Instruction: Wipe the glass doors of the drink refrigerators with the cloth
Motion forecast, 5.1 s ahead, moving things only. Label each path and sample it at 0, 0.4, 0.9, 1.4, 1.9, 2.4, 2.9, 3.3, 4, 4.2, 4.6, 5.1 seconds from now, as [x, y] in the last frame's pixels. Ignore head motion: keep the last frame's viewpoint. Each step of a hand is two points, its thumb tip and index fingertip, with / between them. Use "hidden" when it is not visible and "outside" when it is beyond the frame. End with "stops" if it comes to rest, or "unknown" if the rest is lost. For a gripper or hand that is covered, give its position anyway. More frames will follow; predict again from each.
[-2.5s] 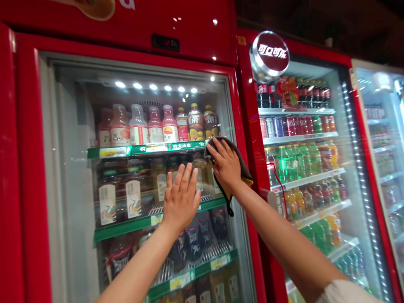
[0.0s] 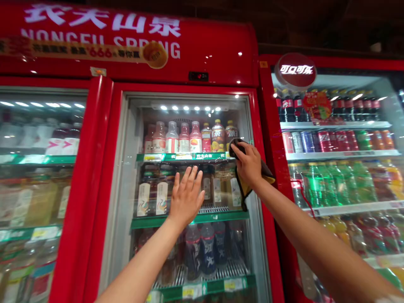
dark gray and yellow cloth: [251, 168] [236, 178] [215, 185] [194, 190] [167, 196] [147, 200] [137, 191] [137, 189] [127, 184] [126, 179] [125, 178] [131, 196]
left hand: [204, 191]/[203, 171] [182, 192]/[182, 172] [168, 193]/[166, 174] [146, 203]/[145, 182] [117, 208]/[122, 189] [108, 214]/[103, 193] [104, 219]/[94, 198] [105, 219]/[92, 199] [105, 219]/[95, 200] stops
right hand: [239, 157]/[230, 145] [220, 173]/[209, 162] [196, 179]/[189, 174] [177, 187]/[166, 179] [148, 198]/[136, 191] [126, 198]/[112, 191] [115, 186]/[102, 181] [115, 189]/[101, 187] [110, 185]/[92, 182] [104, 176]/[89, 174] [103, 177]/[89, 174] [108, 192]/[102, 181]

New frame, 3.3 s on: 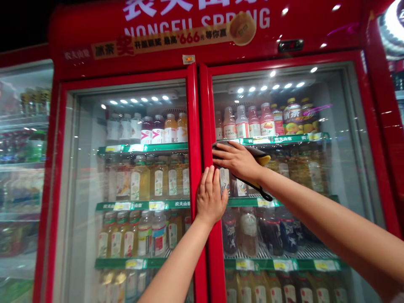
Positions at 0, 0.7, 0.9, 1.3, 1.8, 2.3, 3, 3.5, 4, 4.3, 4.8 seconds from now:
dark gray and yellow cloth: [243, 162] [240, 157] [234, 153] [233, 152] [240, 169] [252, 165] [270, 146] [277, 154] [281, 149] [311, 158] [328, 154]
left hand: [223, 188]/[218, 169] [223, 188]/[217, 171] [223, 189]/[217, 171] [222, 188]/[217, 171] [223, 188]/[217, 170] [223, 185]/[219, 167] [236, 155]/[234, 136] [238, 156]/[238, 136] [238, 156]/[237, 136] [242, 156]/[243, 134] [288, 155]/[293, 131]
right hand: [221, 163]/[210, 161] [222, 158]/[208, 156] [213, 151]/[201, 149] [213, 152]/[201, 150] [218, 165]/[210, 156] [228, 161]/[223, 150] [249, 138]/[242, 128] [259, 143]/[252, 133] [264, 141]/[256, 130] [294, 145]/[287, 134] [307, 141]/[301, 128]

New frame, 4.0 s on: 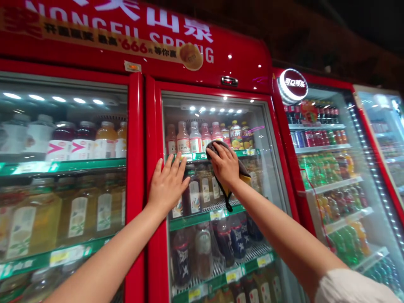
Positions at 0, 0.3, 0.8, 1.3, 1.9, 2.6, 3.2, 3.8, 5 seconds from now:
dark gray and yellow cloth: [227, 167] [249, 174] [259, 170] [273, 164] [283, 166] [283, 155] [277, 145] [278, 155] [258, 154]
left hand: [188, 176]/[188, 156] [192, 176]/[192, 154] [232, 173]/[234, 153] [248, 166]/[249, 149] [252, 164]/[255, 146] unknown
right hand: [213, 160]/[206, 150] [237, 164]/[232, 154] [246, 160]/[241, 149] [261, 155]/[257, 145] [270, 155]/[267, 145] [274, 146]/[273, 137] [266, 136]/[262, 129] [264, 150]/[256, 143] [242, 147]/[235, 142]

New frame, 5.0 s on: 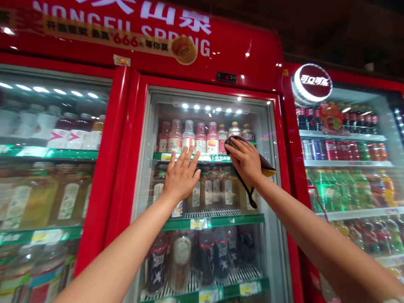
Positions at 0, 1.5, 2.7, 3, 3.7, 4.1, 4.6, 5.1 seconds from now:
dark gray and yellow cloth: [249, 164] [203, 163] [164, 156] [165, 166] [154, 154] [154, 135] [156, 116] [151, 149]
left hand: [199, 171]/[201, 152] [150, 179]/[158, 162] [135, 189]/[134, 167] [134, 189]/[127, 164] [134, 190]/[115, 165] [133, 191]/[121, 166] [128, 190]/[119, 168] [131, 198]/[115, 172]
right hand: [230, 154]/[223, 147] [182, 157]/[174, 149] [137, 151]/[125, 147] [136, 163]/[123, 161] [130, 149]/[113, 145] [130, 122]/[117, 115] [132, 98]/[124, 90] [123, 140]/[115, 133]

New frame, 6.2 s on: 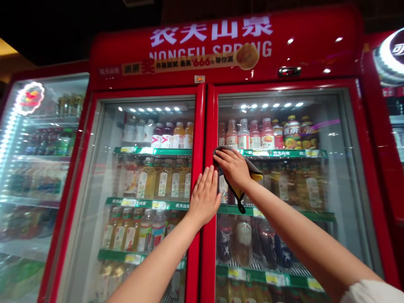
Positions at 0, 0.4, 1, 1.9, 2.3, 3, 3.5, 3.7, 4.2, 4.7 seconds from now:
dark gray and yellow cloth: [238, 172] [238, 158] [235, 136] [281, 134] [304, 139] [349, 146] [372, 154] [382, 173] [391, 220] [403, 291]
left hand: [218, 192]/[217, 170] [216, 180]/[217, 159] [219, 174]/[220, 154] [257, 167]/[259, 149] [281, 168]/[282, 148] [310, 178]/[315, 158] [332, 191]/[338, 170] [338, 200]/[346, 177] [352, 234]/[359, 208] [357, 266]/[371, 244]
right hand: [221, 163]/[212, 156] [223, 149]/[213, 140] [222, 127]/[215, 117] [266, 126]/[258, 116] [288, 130]/[281, 119] [335, 130]/[333, 116] [351, 143]/[340, 132] [355, 164]/[343, 152] [363, 212]/[348, 197] [389, 288]/[361, 267]

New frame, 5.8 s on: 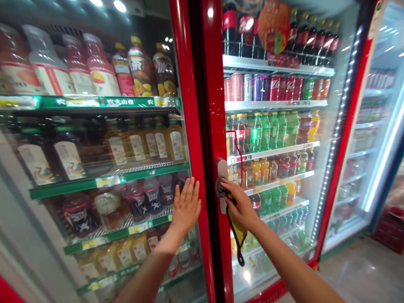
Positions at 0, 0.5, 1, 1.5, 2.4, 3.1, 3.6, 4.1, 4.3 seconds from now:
dark gray and yellow cloth: [231, 209] [228, 186] [237, 216] [233, 217] [285, 278] hidden hidden hidden hidden
red-framed Coca-Cola fridge glass door: [279, 153] [279, 153] [282, 151] [285, 152] [293, 159] [370, 168] outside outside outside
left hand: [200, 199]/[198, 182] [214, 197]/[216, 179] [221, 172]/[223, 175] [222, 173]/[222, 177] [261, 224]/[239, 189] outside/[403, 276] unknown
right hand: [226, 197]/[219, 182] [228, 178]/[229, 163] [227, 195]/[226, 188] [228, 193]/[228, 191] [272, 234]/[269, 224] outside unknown

